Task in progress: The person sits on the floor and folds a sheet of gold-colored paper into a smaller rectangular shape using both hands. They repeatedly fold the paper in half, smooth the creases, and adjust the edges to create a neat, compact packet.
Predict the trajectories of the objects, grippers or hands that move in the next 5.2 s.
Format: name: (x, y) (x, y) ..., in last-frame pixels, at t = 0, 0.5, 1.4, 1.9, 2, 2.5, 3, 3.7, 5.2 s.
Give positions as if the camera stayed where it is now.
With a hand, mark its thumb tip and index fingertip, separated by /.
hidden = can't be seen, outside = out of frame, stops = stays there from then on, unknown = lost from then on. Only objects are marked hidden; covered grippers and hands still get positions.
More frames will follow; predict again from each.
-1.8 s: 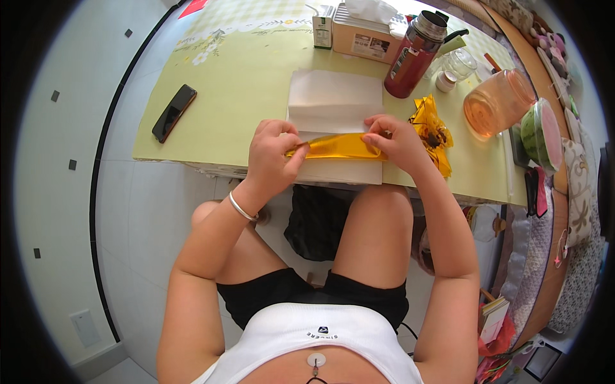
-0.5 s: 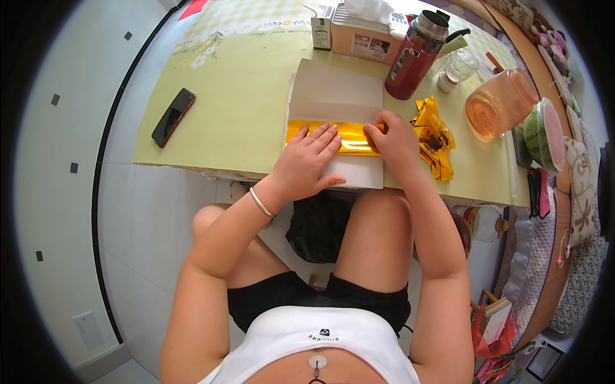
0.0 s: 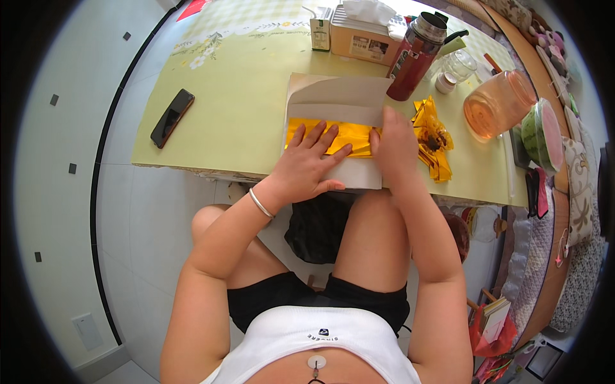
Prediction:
gold foil paper sheet with white back: (338, 132) (335, 134) (311, 136) (314, 140) (315, 141) (316, 145) (321, 150) (321, 151) (325, 157)
left hand: (343, 185)/(348, 144) (316, 183)/(304, 142) (320, 158)/(313, 162) (320, 161)/(312, 166) (320, 161)/(312, 166) (279, 165)/(292, 154) (303, 181)/(307, 174) (294, 157)/(288, 156) (303, 157)/(298, 144)
right hand: (369, 127)/(382, 112) (365, 170)/(370, 140) (347, 157)/(349, 135) (323, 201)/(329, 157) (323, 203)/(330, 158) (324, 212)/(313, 173) (334, 174)/(335, 164) (324, 170)/(315, 152) (336, 139)/(317, 124)

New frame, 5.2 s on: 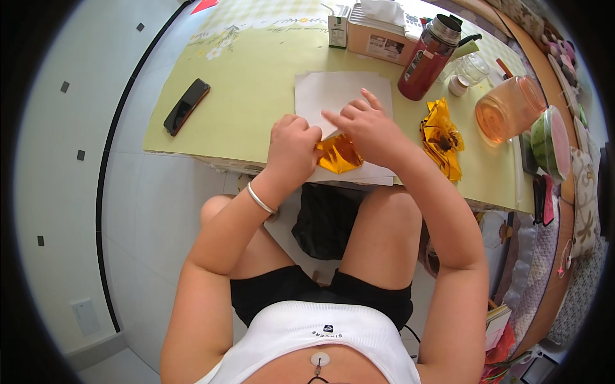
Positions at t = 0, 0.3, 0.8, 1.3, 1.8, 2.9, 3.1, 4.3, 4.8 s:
gold foil paper sheet with white back: (339, 152) (350, 151) (347, 153) (350, 159) (348, 159) (347, 159) (350, 158) (320, 110) (318, 117)
left hand: (317, 150)/(314, 137) (325, 151)/(332, 140) (315, 150)/(321, 133) (328, 159)/(339, 143) (303, 174)/(318, 146) (314, 156)/(320, 142) (315, 159)/(322, 146) (278, 118)/(281, 113) (279, 120)/(277, 118)
right hand: (351, 134)/(333, 118) (364, 125)/(357, 120) (375, 139)/(374, 126) (370, 154)/(362, 142) (371, 173)/(382, 136) (371, 177)/(368, 142) (378, 178)/(371, 144) (362, 120)/(358, 113) (358, 135)/(356, 132)

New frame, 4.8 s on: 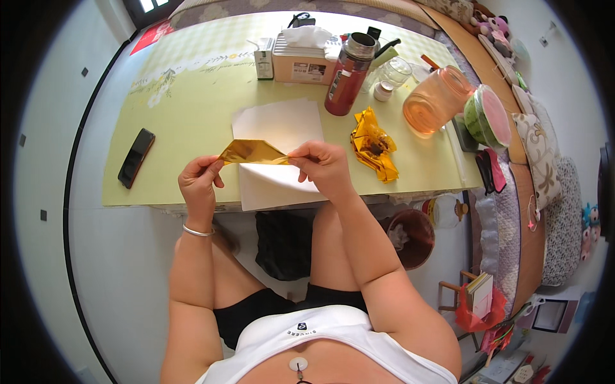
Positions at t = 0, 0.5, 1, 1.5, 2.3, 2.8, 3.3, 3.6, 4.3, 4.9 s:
gold foil paper sheet with white back: (253, 152) (282, 163) (326, 151) (358, 149) (358, 137) (360, 135) (366, 136) (365, 134) (367, 135) (369, 137)
gold foil paper sheet with white back: (276, 130) (276, 130) (276, 130) (276, 130) (276, 130) (276, 108) (278, 126) stops
small amber figurine: (378, 145) (378, 145) (377, 146) (395, 139) (410, 147) stops
left hand: (220, 161)/(217, 159) (245, 148)/(249, 144) (306, 130)/(308, 118) (345, 124)/(350, 115) (352, 123)/(357, 116) (304, 149)/(286, 130) (297, 168)/(278, 136) (299, 167)/(279, 136) (310, 149)/(298, 132) (349, 150)/(353, 112)
right hand: (291, 161)/(289, 158) (323, 165)/(320, 160) (376, 151)/(385, 140) (398, 143)/(402, 144) (360, 158)/(366, 133) (352, 164)/(360, 138) (363, 160)/(372, 131) (365, 160)/(370, 134) (368, 162)/(371, 139) (368, 163)/(375, 140)

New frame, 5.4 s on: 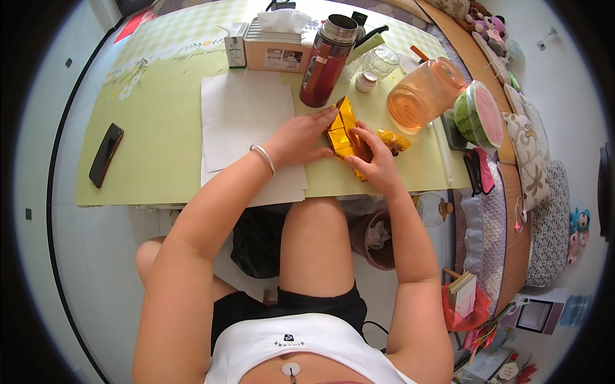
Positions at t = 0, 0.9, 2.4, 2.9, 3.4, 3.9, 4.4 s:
gold foil paper sheet with white back: (346, 134) (348, 142) (338, 127) (336, 126) (346, 143) stops
right hand: (347, 159)/(354, 130) (355, 146)/(358, 132) (314, 145)/(331, 111) (310, 142)/(329, 111) (369, 155)/(364, 148) (357, 182)/(355, 160) (432, 173)/(429, 165)

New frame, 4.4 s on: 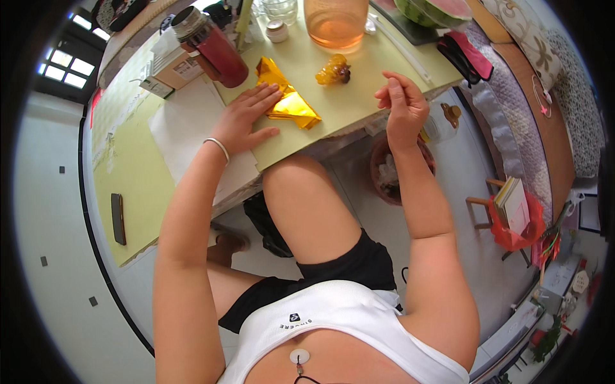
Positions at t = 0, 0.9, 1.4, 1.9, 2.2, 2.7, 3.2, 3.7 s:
clear jar of oats with yellow lid: hidden hidden hidden hidden hidden (354, 151) (386, 168) (317, 60)
right hand: (391, 81)/(383, 73) (363, 136)/(360, 132) (307, 175)/(305, 174) (320, 120)/(328, 102) (311, 119)/(318, 100) (349, 156)/(368, 123) (401, 190)/(421, 117) (311, 68)/outside

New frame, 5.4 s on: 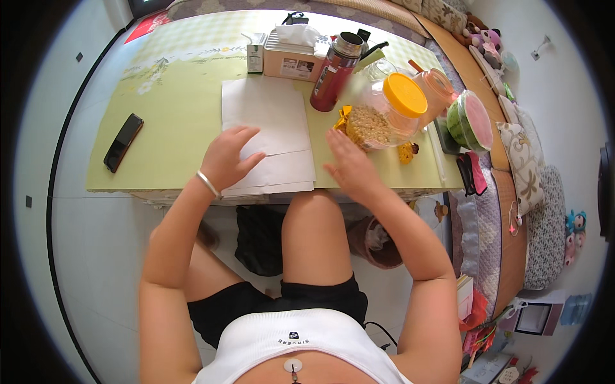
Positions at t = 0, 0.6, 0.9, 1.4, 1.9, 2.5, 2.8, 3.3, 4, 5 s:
gold foil paper sheet with white back: (264, 114) (264, 114) (258, 115) (262, 130) (267, 141) (267, 140) (266, 140) (267, 140) (265, 139) (271, 141)
left hand: (260, 154)/(257, 131) (249, 175)/(241, 144) (240, 164)/(241, 139) (240, 180)/(238, 174) (233, 148)/(223, 125) (233, 140)/(226, 125) (233, 139)/(226, 125) (234, 140)/(228, 129) (271, 192)/(268, 148) (235, 140)/(226, 129)
right hand: (323, 166)/(329, 133) (300, 160)/(307, 132) (295, 153)/(285, 135) (302, 172)/(300, 169) (297, 132)/(304, 139) (300, 130)/(309, 137) (300, 130)/(309, 138) (301, 130)/(309, 138) (290, 147)/(300, 123) (298, 140)/(314, 119)

